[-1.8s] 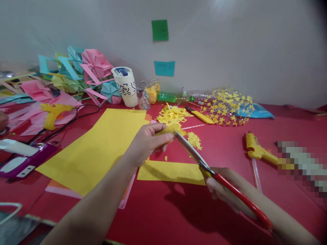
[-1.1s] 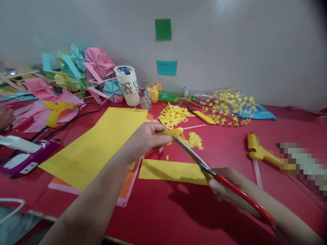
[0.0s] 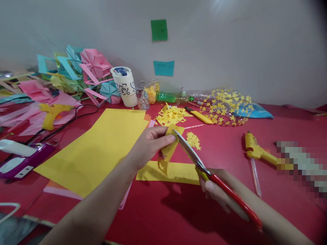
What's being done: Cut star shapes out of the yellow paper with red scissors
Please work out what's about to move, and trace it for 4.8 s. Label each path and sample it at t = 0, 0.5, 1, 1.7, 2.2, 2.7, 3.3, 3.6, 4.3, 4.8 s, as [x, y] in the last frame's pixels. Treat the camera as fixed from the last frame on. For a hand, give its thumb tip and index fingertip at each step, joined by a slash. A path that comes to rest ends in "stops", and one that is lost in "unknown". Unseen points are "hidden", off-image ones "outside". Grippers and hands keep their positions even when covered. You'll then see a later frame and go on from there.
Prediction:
red-handled scissors: [204, 170] [205, 170] [205, 170] [206, 167] [212, 158] [209, 163] [205, 170] stops
yellow paper strip with star cutouts: [171, 144] [170, 146] [168, 148] [168, 135] [178, 130] [169, 124] [159, 122] [159, 122] [160, 122] [161, 122]
left hand: [178, 137]/[176, 141] [179, 140]/[177, 143] [178, 141]/[175, 144] [173, 133]/[169, 141] [168, 127]/[168, 124] [176, 131]/[180, 149] [170, 130]/[170, 145] [169, 130]/[169, 144] [169, 131]/[169, 145] [170, 132]/[167, 142]
right hand: [201, 182]/[209, 196] [196, 181]/[209, 194] [197, 181]/[210, 193] [201, 175]/[210, 191] [207, 162]/[210, 182] unknown

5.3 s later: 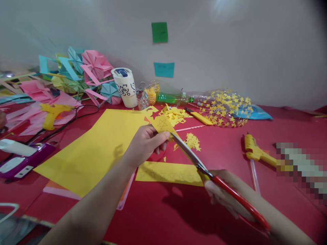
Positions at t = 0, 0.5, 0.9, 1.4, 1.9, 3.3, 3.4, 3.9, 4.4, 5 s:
yellow paper strip with star cutouts: [160, 122] [160, 134] [161, 138] [160, 138] [161, 124] [168, 122] [168, 122] [172, 120] [174, 125] [173, 125]
left hand: [170, 133]/[166, 144] [176, 134]/[174, 149] [178, 136]/[178, 151] [178, 136]/[178, 150] [171, 131]/[171, 143] [169, 133]/[169, 140] [169, 133]/[169, 140] [170, 129]/[166, 140] [167, 130]/[160, 143] [167, 131]/[158, 141]
right hand: [198, 182]/[214, 195] [203, 182]/[209, 197] [204, 181]/[207, 197] [199, 180]/[208, 195] [197, 180]/[209, 194] [200, 182]/[211, 197] [199, 182]/[212, 198] [199, 180]/[211, 197] [196, 189]/[213, 198] [197, 185]/[214, 194]

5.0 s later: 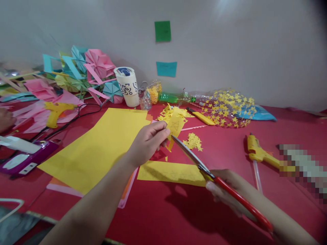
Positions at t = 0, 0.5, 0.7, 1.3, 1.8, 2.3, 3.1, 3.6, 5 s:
yellow paper strip with star cutouts: [176, 125] [173, 120] [174, 122] [175, 122] [180, 122] [189, 123] [197, 130] [195, 130] [187, 140]
left hand: [169, 130]/[161, 141] [176, 133]/[174, 143] [176, 134]/[174, 143] [175, 133]/[173, 143] [174, 130]/[170, 140] [173, 129]/[173, 134] [174, 132]/[173, 137] [174, 132]/[173, 137] [170, 136]/[168, 141]
right hand: [199, 185]/[216, 195] [207, 181]/[211, 197] [206, 181]/[211, 197] [200, 178]/[212, 193] [202, 177]/[212, 193] [203, 178]/[212, 194] [204, 181]/[215, 196] [205, 182]/[213, 195] [201, 186]/[218, 196]

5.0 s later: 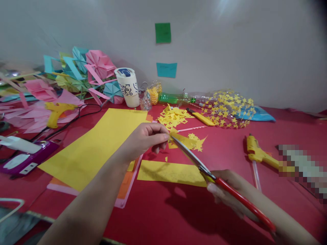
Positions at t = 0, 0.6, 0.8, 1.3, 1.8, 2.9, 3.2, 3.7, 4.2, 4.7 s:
red-handled scissors: [207, 174] [207, 174] [207, 174] [206, 172] [206, 172] [216, 162] [224, 152] [215, 154] [224, 155] [218, 159]
yellow paper strip with star cutouts: [186, 141] [186, 140] [185, 139] [185, 129] [185, 128] [170, 146] [170, 146] [196, 172] [200, 159] [190, 150]
small yellow paper star: hidden hidden hidden [175, 136] [177, 133] [172, 128] hidden hidden hidden hidden
left hand: [170, 137]/[168, 141] [171, 136]/[169, 141] [171, 136]/[169, 141] [174, 135]/[170, 144] [179, 136]/[178, 143] [171, 129]/[170, 135] [184, 142]/[187, 138] [196, 163]/[202, 156] [206, 171]/[194, 186] [193, 146]/[187, 158]
right hand: [200, 186]/[217, 196] [200, 184]/[215, 197] [199, 184]/[215, 197] [206, 182]/[215, 198] [206, 182]/[216, 196] [209, 167]/[214, 184] [217, 155]/[218, 173] [202, 169]/[206, 173] [207, 165]/[211, 173] [203, 166]/[214, 180]

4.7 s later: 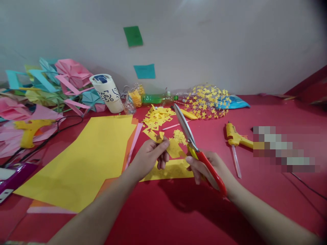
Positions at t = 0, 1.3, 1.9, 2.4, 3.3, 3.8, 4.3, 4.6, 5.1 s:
red-handled scissors: [195, 150] [192, 155] [187, 162] [187, 163] [187, 164] [187, 163] [187, 163] [185, 164] [184, 164]
yellow paper strip with star cutouts: [169, 146] [155, 137] [155, 142] [155, 141] [154, 143] [153, 143] [161, 140] [165, 140] [166, 141]
left hand: [172, 142]/[169, 154] [157, 136]/[158, 133] [154, 133]/[153, 134] [155, 135]/[154, 136] [155, 135]/[151, 137] [155, 135]/[151, 138] [155, 136]/[156, 139] [157, 135]/[158, 140] [158, 137]/[158, 141]
right hand: [182, 158]/[194, 169] [183, 167]/[191, 167] [180, 176]/[194, 179] [180, 177]/[193, 182] [179, 175]/[193, 182] [178, 175]/[193, 181] [180, 176]/[193, 182] stops

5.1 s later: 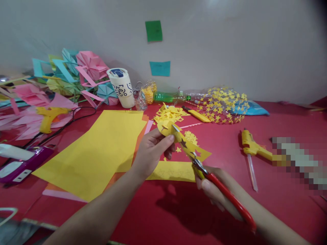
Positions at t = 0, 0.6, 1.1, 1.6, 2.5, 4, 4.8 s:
yellow paper strip with star cutouts: [184, 142] [183, 141] [171, 131] [163, 135] [169, 128] [170, 129] [171, 130]
left hand: [175, 137]/[175, 141] [175, 136]/[175, 141] [168, 131]/[164, 137] [165, 127]/[161, 134] [168, 132]/[165, 134] [169, 132]/[166, 136] [167, 134]/[162, 138]
right hand: [198, 180]/[206, 190] [193, 177]/[206, 190] [194, 176]/[209, 188] [196, 184]/[207, 191] [194, 185]/[208, 191] [194, 183]/[208, 189] [197, 175]/[210, 188]

